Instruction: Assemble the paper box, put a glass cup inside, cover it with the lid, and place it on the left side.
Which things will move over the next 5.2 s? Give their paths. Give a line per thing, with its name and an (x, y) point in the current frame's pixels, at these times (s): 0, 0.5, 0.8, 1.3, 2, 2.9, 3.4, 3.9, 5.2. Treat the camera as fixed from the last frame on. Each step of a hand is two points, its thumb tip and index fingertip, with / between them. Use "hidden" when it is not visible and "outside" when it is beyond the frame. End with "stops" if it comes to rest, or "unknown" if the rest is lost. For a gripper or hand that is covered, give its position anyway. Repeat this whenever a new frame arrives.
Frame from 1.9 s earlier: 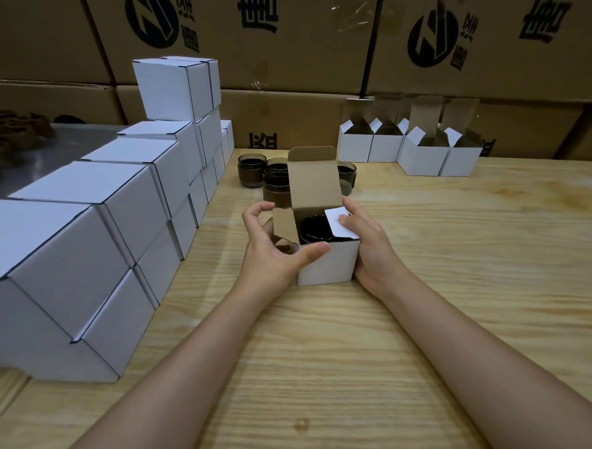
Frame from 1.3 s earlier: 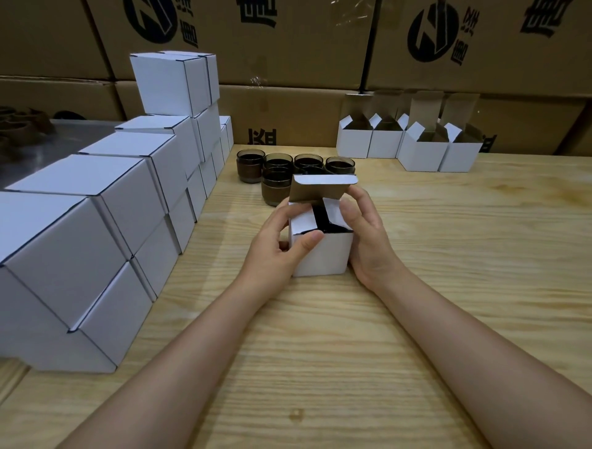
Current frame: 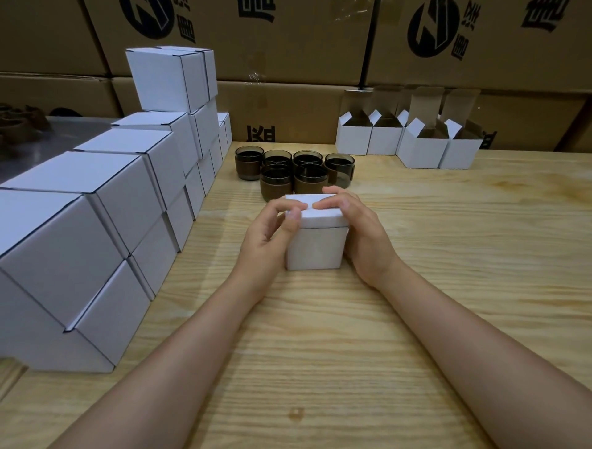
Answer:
white paper box: (315, 233) (314, 231) (308, 194) (137, 59) (132, 90) (139, 90) stops
white paper box: (422, 145) (422, 145) (422, 145) (422, 145) (422, 145) (419, 142) (411, 147) (316, 195) (308, 231)
left hand: (304, 212)/(307, 208) (292, 211)/(290, 191) (254, 196)/(255, 189) (264, 207)/(249, 191) (268, 217)/(253, 199) (284, 226)/(296, 216) (282, 226)/(290, 211) (300, 206)/(277, 187) (286, 201)/(280, 192)
right hand: (330, 205)/(313, 210) (319, 233)/(315, 201) (309, 211)/(341, 170) (145, 62)/(180, 23) (138, 90)/(167, 50) (417, 161)/(421, 163) (414, 138)/(415, 150) (315, 206)/(322, 209) (342, 212)/(328, 199)

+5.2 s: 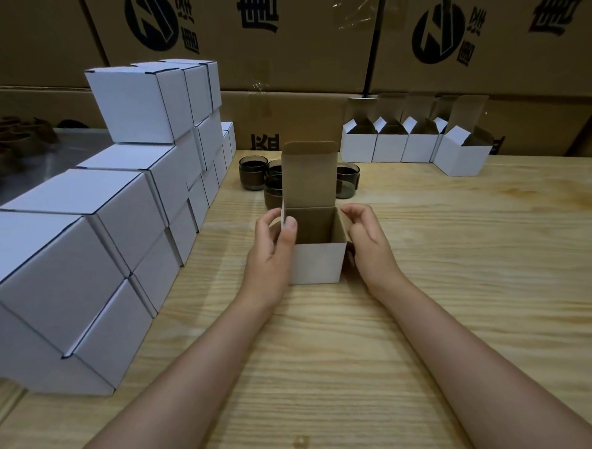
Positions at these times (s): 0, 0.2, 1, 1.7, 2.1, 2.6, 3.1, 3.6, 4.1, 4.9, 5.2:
white paper box: (313, 245) (312, 245) (312, 255) (311, 242) (306, 249) (309, 248) (312, 250) (309, 250) (311, 248) (303, 253) (303, 255)
smoked glass cup: hidden hidden hidden hidden (333, 194) (371, 222) (330, 190) (307, 228) (311, 231) hidden hidden
left hand: (290, 216)/(284, 205) (270, 227)/(270, 208) (272, 245)/(283, 205) (273, 245)/(278, 204) (274, 230)/(276, 201) (274, 225)/(276, 199) (278, 217)/(280, 195) (282, 219)/(279, 196) (275, 211)/(281, 194) (278, 222)/(283, 205) (277, 220)/(289, 215)
right hand: (348, 225)/(333, 212) (347, 226)/(340, 199) (346, 232)/(316, 204) (319, 183)/(325, 183) (325, 196)/(336, 205) (360, 202)/(381, 218) (315, 156)/(345, 184) (282, 218)/(318, 234) (374, 175)/(365, 172) (309, 221)/(309, 195) (321, 242)/(312, 219)

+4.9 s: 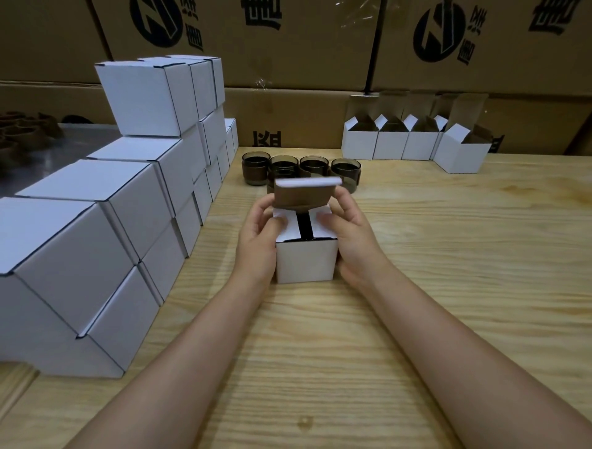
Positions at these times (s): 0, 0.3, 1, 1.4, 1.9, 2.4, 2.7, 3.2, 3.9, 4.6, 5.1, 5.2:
white paper box: (306, 243) (307, 245) (307, 243) (308, 243) (305, 241) (257, 141) (141, 101) (110, 114) (111, 119) stops
white paper box: (359, 139) (359, 139) (359, 139) (359, 139) (359, 139) (359, 139) (359, 139) (359, 139) (359, 139) (357, 138) (363, 117) (364, 110)
left hand: (281, 214)/(287, 197) (281, 212)/(293, 206) (271, 203)/(294, 205) (292, 217)/(293, 208) (286, 217)/(288, 202) (248, 207)/(257, 204) (249, 215)/(255, 201) (258, 225)/(260, 217) (255, 221)/(259, 205) (265, 228)/(280, 210) (269, 226)/(278, 211) (272, 224)/(279, 210)
right hand: (312, 213)/(312, 187) (324, 232)/(315, 210) (306, 232)/(312, 218) (311, 235)/(312, 227) (324, 239)/(313, 220) (268, 148)/(297, 92) (144, 90)/(192, 50) (107, 103)/(164, 69) (217, 78)/(258, 57) (356, 137)/(358, 141) (371, 113)/(374, 118) (371, 110)/(376, 118)

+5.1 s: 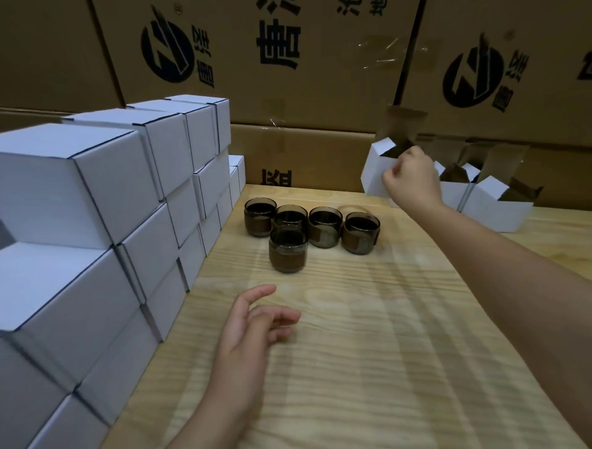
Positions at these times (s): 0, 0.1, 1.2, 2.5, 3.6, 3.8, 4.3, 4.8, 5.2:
white paper box: (384, 169) (387, 166) (327, 323) (319, 349) (335, 348) (334, 343) (329, 341) stops
smoked glass cup: (360, 233) (360, 233) (360, 233) (360, 233) (360, 233) (355, 228) (377, 261) (407, 289) (424, 265)
left hand: (265, 307)/(278, 289) (269, 306)/(279, 288) (304, 309)/(295, 276) (270, 328)/(292, 284) (342, 369)/(296, 273) (339, 364)/(292, 271) (337, 360)/(285, 268) (332, 367)/(289, 266) (331, 366)/(288, 266)
right hand: (394, 165)/(397, 169) (396, 166)/(401, 175) (386, 297)/(370, 273) (362, 317)/(345, 271) (370, 228)/(374, 208) (343, 228)/(347, 210) (372, 276)/(382, 278) (392, 273)/(413, 252) (443, 251)/(447, 224)

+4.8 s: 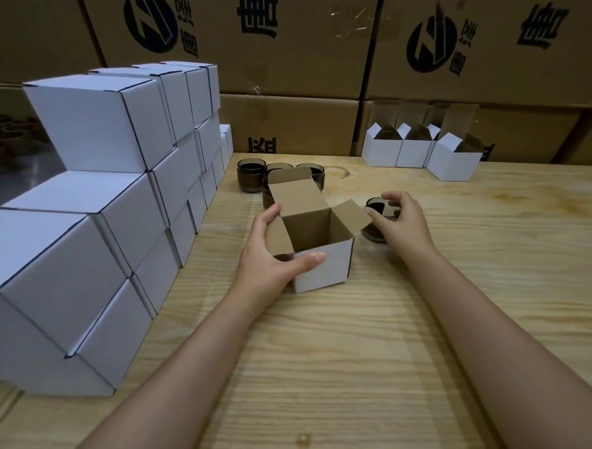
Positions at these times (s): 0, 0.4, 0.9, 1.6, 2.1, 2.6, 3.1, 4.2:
smoked glass cup: (379, 220) (390, 192) (325, 209) (314, 236) (311, 237) hidden hidden hidden
left hand: (322, 259)/(283, 198) (321, 259)/(282, 198) (323, 263)/(284, 199) (320, 261)/(282, 201) (325, 267)/(269, 193) (320, 243)/(321, 229) (312, 246)/(284, 229) (295, 238)/(283, 211)
right hand: (367, 207)/(383, 191) (402, 178)/(406, 158) (320, 195)/(322, 166) (304, 233)/(297, 219) (324, 217)/(311, 209) (326, 225)/(328, 192) (326, 222)/(321, 214) (331, 248)/(318, 230)

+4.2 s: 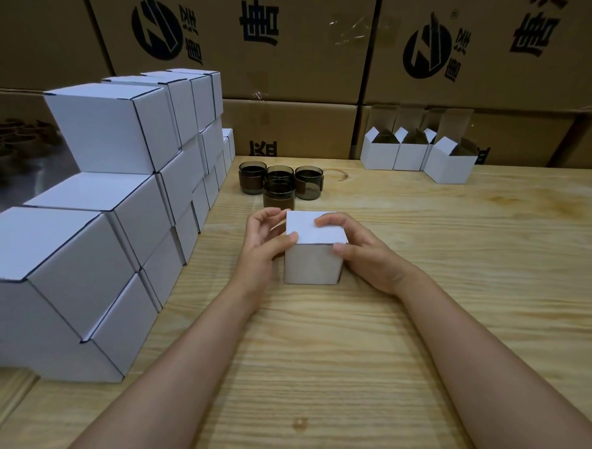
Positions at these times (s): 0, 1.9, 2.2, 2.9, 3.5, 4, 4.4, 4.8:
white paper box: (314, 247) (80, 156) stops
white paper box: (378, 150) (378, 150) (378, 150) (370, 155) (325, 217) (320, 249) (321, 251) (312, 252)
left hand: (293, 236)/(282, 211) (273, 228)/(280, 216) (285, 235)/(293, 228) (282, 244)/(294, 237) (326, 261)/(272, 195) (323, 272)/(290, 208) (321, 272)/(292, 210) (287, 218)/(294, 214)
right hand: (328, 246)/(315, 229) (289, 113)/(296, 103) (366, 160)/(370, 158) (373, 144)/(373, 149) (327, 213)/(326, 223) (342, 211)/(342, 199) (355, 234)/(338, 215) (349, 242)/(333, 216)

